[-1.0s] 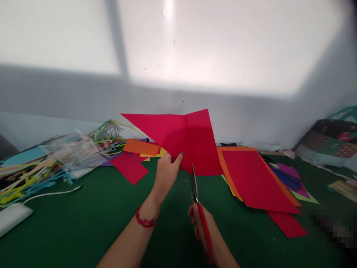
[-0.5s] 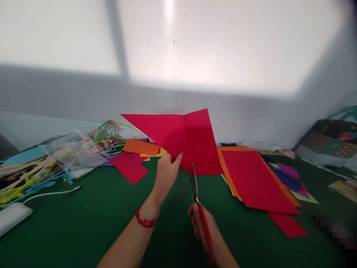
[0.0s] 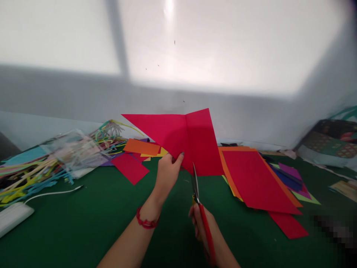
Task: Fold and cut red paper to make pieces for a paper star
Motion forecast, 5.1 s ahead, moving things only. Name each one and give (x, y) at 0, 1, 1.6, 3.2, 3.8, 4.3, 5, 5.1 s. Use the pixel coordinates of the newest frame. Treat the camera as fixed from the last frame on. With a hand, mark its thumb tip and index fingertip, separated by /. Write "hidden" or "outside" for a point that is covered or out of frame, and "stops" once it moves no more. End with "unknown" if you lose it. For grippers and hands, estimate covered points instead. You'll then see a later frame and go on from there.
red paper sheet with diagonal fold: (177, 137) (177, 137) (177, 138) (189, 146) (188, 146) stops
left hand: (183, 153)/(182, 160) (183, 154)/(182, 160) (183, 154)/(181, 160) (194, 164)/(187, 173) (194, 164)/(189, 172) (194, 164)/(193, 169) stops

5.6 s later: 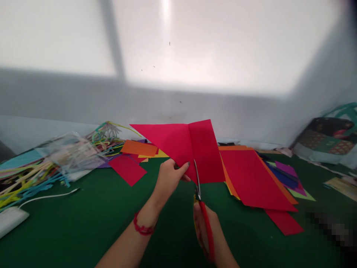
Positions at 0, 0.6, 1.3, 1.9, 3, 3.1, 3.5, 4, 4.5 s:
red paper sheet with diagonal fold: (180, 145) (180, 145) (187, 150) (187, 150) (189, 152) (189, 152) (189, 152) (188, 152) (184, 149)
scissors with red and yellow handles: (200, 199) (202, 198) (205, 199) stops
left hand: (189, 163)/(188, 169) (192, 164)/(190, 160) (196, 171)/(198, 163) (195, 171)/(198, 163) (197, 174)/(200, 167) (198, 174)/(200, 168) (198, 174)/(201, 169) (198, 171)/(197, 163) (188, 162)/(189, 169)
right hand: (194, 201)/(195, 217) (198, 199)/(193, 212) (200, 197)/(195, 211) stops

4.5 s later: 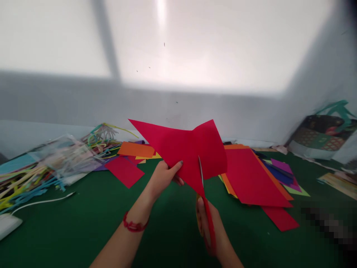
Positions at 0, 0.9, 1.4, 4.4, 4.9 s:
left hand: (184, 162)/(185, 169) (180, 159)/(181, 167) (179, 159)/(180, 166) (186, 166)/(186, 177) (186, 166)/(185, 176)

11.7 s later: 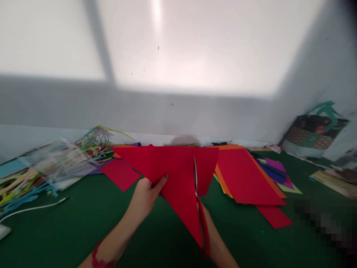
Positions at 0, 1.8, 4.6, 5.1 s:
red paper sheet with diagonal fold: (173, 175) (179, 183) (162, 204) (171, 221)
scissors with red and yellow handles: (198, 200) hidden hidden (226, 193)
left hand: (169, 177)/(170, 175) (174, 181)/(175, 186) (160, 198)/(158, 196) (163, 214)/(163, 209)

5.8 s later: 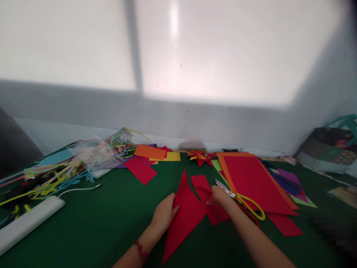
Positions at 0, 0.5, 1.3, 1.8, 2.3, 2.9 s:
red paper sheet with diagonal fold: (185, 214) (186, 211) (183, 197) (194, 197) (202, 193) (191, 188)
red rectangular paper strip: (208, 199) (203, 164) (172, 152) (174, 154) stops
left hand: (178, 206)/(178, 203) (178, 205)/(179, 199) (174, 195)/(175, 197) (181, 200)/(177, 185) (186, 208)/(184, 190) (171, 189)/(174, 190)
right hand: (208, 206)/(211, 193) (203, 167)/(202, 154) (181, 150)/(176, 154) (206, 195)/(205, 201) unknown

